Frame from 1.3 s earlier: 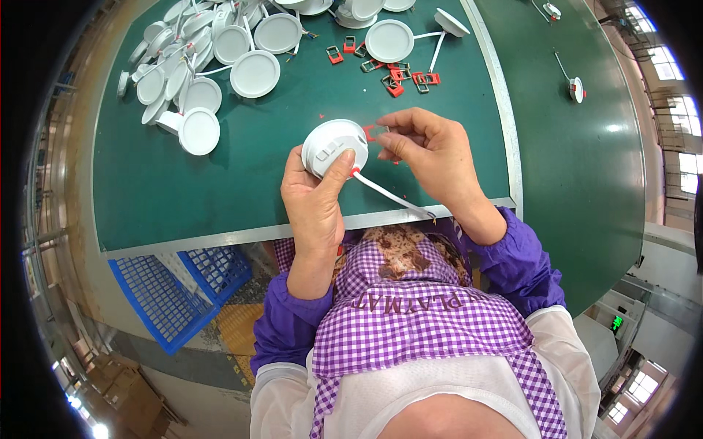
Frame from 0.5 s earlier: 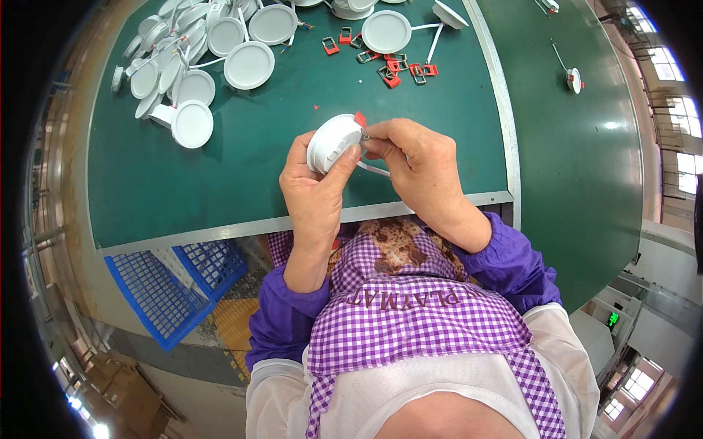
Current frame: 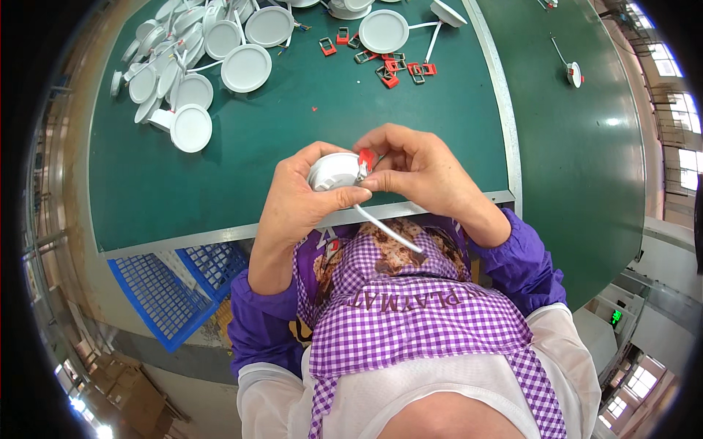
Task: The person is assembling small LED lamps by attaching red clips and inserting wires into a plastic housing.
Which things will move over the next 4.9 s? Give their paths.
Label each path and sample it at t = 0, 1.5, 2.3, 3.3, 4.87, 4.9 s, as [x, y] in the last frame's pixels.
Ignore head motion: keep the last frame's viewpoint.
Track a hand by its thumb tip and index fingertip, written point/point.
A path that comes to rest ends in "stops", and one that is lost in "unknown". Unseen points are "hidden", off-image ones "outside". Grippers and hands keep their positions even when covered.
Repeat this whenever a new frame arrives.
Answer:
white round LED lamp with cable: [335, 173] [360, 156] [366, 151] [367, 163] [606, 80] [606, 80]
white round LED lamp with cable: [383, 31] [383, 31] [383, 31] [383, 31] [356, 37] [347, 42]
red spring clip: [426, 69] [428, 78] [382, 134] [381, 145] hidden hidden
left hand: [364, 189]/[351, 159] [335, 162]/[331, 141] [366, 152]/[344, 134] [378, 173]/[363, 152] [381, 43]/[354, 9] [368, 49]/[343, 22]
right hand: [367, 175]/[362, 146] [427, 81]/[434, 79] [399, 154]/[391, 140] [388, 164]/[392, 149] [419, 98]/[425, 92] [419, 99]/[424, 93]

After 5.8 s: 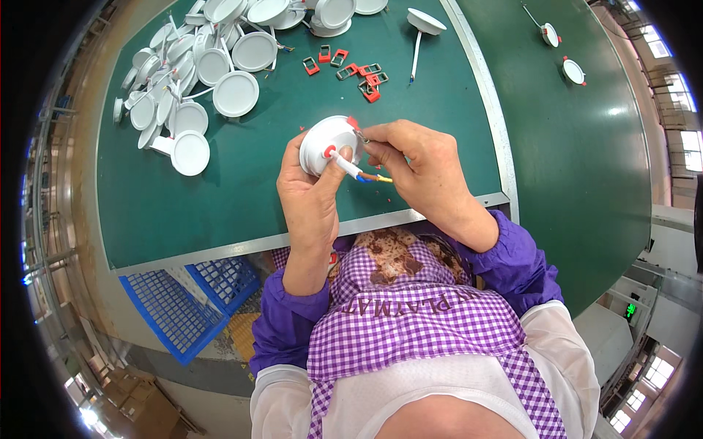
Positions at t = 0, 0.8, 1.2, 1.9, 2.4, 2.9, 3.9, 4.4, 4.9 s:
white round LED lamp with cable: [331, 146] [343, 184] [345, 203] [296, 176] [328, 184] [325, 173] [322, 177] [334, 196] [365, 203]
red spring clip: [356, 127] [365, 165] [357, 175] hidden hidden hidden hidden hidden hidden
red spring clip: [371, 82] [371, 82] [371, 82] [371, 82] [371, 78] [344, 109] [333, 156] [343, 181] [376, 178]
left hand: [345, 149]/[323, 129] [367, 198]/[348, 164] [368, 196]/[353, 175] [294, 178]/[288, 157] [328, 181]/[325, 157] [340, 172]/[327, 157] [348, 180]/[338, 164] [368, 208]/[351, 178] [386, 197]/[379, 188]
right hand: [375, 150]/[370, 133] [368, 182]/[368, 154] [369, 181]/[358, 161] [392, 81]/[389, 72] [384, 84]/[383, 80] [374, 117]/[369, 108] [362, 169]/[359, 154] [357, 174]/[352, 167] [374, 169]/[378, 177]

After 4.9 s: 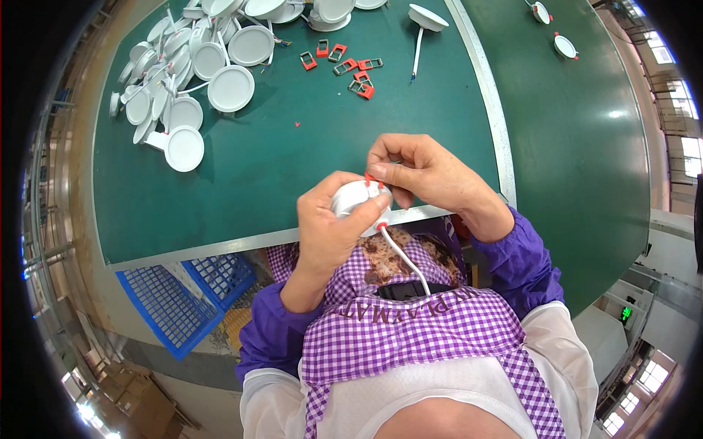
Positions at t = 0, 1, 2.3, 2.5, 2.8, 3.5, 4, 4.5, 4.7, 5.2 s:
white round LED lamp with cable: [360, 204] [396, 192] [353, 185] [396, 143] [551, 86] [591, 73] stops
white round LED lamp with cable: [427, 18] [427, 18] [427, 18] [427, 18] [427, 18] [349, 6] [327, 145] [338, 160] stops
red spring clip: [370, 64] [370, 64] [370, 64] [370, 64] [370, 64] [370, 64] [390, 59] [361, 131] [359, 139] [363, 144]
left hand: [382, 197]/[375, 187] [378, 219]/[372, 180] [326, 214]/[348, 171] [361, 161]/[360, 127] [373, 76]/[372, 50] [348, 4]/outside [320, 138]/[322, 126] [345, 159]/[332, 141] [351, 161]/[336, 141] [357, 170]/[342, 151]
right hand: [371, 168]/[375, 176] [376, 182]/[398, 185] [357, 166]/[370, 189] [413, 119]/[417, 142] [532, 86]/[521, 87] [407, 87]/[402, 79] [399, 73]/[404, 68] [378, 141]/[377, 132] [378, 157]/[375, 143] [378, 166]/[377, 156]

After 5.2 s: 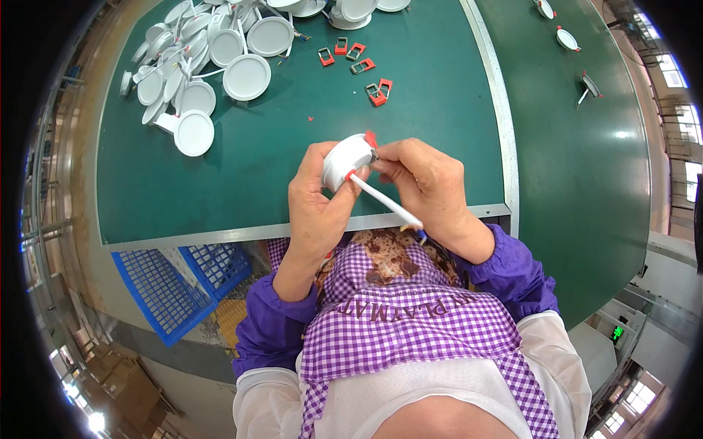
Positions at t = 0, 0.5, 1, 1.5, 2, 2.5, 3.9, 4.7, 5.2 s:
white round LED lamp with cable: [348, 160] [352, 189] [360, 197] [332, 179] [332, 180] [322, 172] [310, 181] [386, 157] [576, 86]
red spring clip: [371, 143] [380, 173] [380, 174] [360, 193] [344, 209] hidden hidden hidden hidden
red spring clip: [384, 88] [384, 88] [384, 88] [384, 86] [376, 96] [356, 133] [356, 152] [417, 141] hidden
left hand: [364, 167]/[350, 148] [377, 205]/[358, 175] [375, 196]/[358, 178] [329, 197]/[319, 164] [323, 175]/[325, 153] [332, 163]/[324, 145] [363, 181]/[345, 158] [378, 158]/[354, 126] [261, 88]/[244, 51]
right hand: [385, 165]/[384, 155] [377, 197]/[374, 165] [379, 178]/[376, 175] [387, 105]/[386, 91] [379, 101]/[382, 90] [366, 137]/[368, 126] [363, 169]/[358, 142] [424, 139]/[423, 137] [429, 83]/[431, 79]

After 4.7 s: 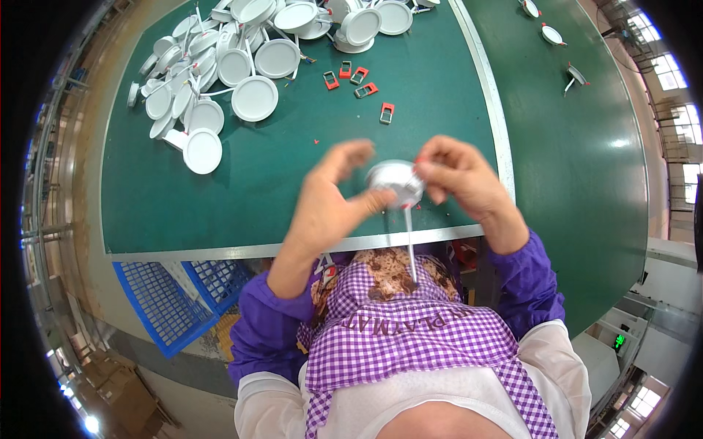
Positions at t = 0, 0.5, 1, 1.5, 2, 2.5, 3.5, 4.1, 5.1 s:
white round LED lamp with cable: [395, 183] [567, 112] stops
white round LED lamp with cable: [255, 98] [261, 94] [264, 153] [327, 186] [346, 187] [348, 186] [364, 206] [330, 182] [337, 184]
red spring clip: [387, 113] [387, 113] [371, 119] [368, 132] [348, 178] [355, 175] [366, 176] hidden [311, 209]
red spring clip: [366, 90] [366, 90] [366, 90] [366, 90] [366, 90] [366, 90] [366, 90] [367, 91] [383, 146]
left hand: [384, 180]/[361, 149] [271, 107]/[255, 70] [244, 157]/[255, 123] [342, 189]/[333, 165] [367, 188]/[354, 172] [371, 188]/[359, 172] [382, 195]/[371, 185] [304, 177]/[314, 162] [342, 186]/[332, 170]
right hand: [427, 162]/[426, 160] [431, 107]/[434, 102] [380, 123]/[392, 117] [381, 127]/[381, 117] [381, 175]/[377, 165] [391, 182]/[380, 173] [381, 183]/[370, 173] [378, 98]/[371, 93] [395, 157]/[394, 133]

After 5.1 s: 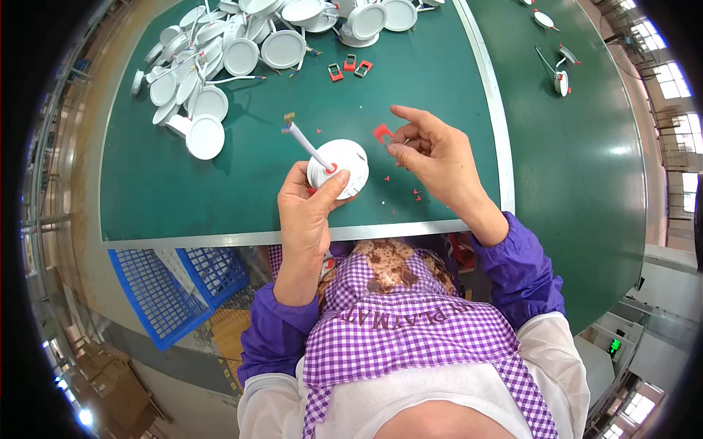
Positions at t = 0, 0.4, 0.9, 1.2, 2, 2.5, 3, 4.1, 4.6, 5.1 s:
white round LED lamp with cable: [337, 169] [331, 166] [331, 170] [330, 170] [348, 192] [476, 120] [564, 87] stops
white round LED lamp with cable: [241, 57] [241, 57] [241, 57] [241, 57] [241, 57] [241, 57] [275, 75] [265, 148] [277, 162] [325, 168]
white round LED lamp with cable: [283, 49] [283, 49] [283, 49] [283, 49] [283, 49] [283, 49] [309, 30] [313, 78] stops
white round LED lamp with cable: hidden hidden hidden hidden outside outside [273, 2] [272, 57] stops
red spring clip: [383, 135] [360, 148] [355, 151] [356, 151] [368, 182] [499, 123] hidden hidden hidden hidden
red spring clip: [364, 68] [364, 68] [364, 68] [364, 68] [364, 68] [364, 68] [364, 68] [378, 95] [376, 108] [365, 130]
left hand: [342, 173]/[333, 158] [340, 167]/[327, 162] [352, 175]/[334, 159] [350, 176]/[330, 167] [379, 209]/[367, 186] [365, 136]/[342, 84] [287, 78]/[273, 58] [270, 142]/[265, 136] [275, 161]/[268, 140] [323, 168]/[315, 145]
right hand: [395, 146]/[395, 123] [372, 159]/[378, 152] [370, 173]/[374, 164] [369, 170]/[375, 165] [372, 187]/[367, 174] [503, 117]/[501, 118] [412, 93]/[410, 87] [371, 107]/[374, 87] [384, 106]/[378, 98] [379, 129]/[378, 122]

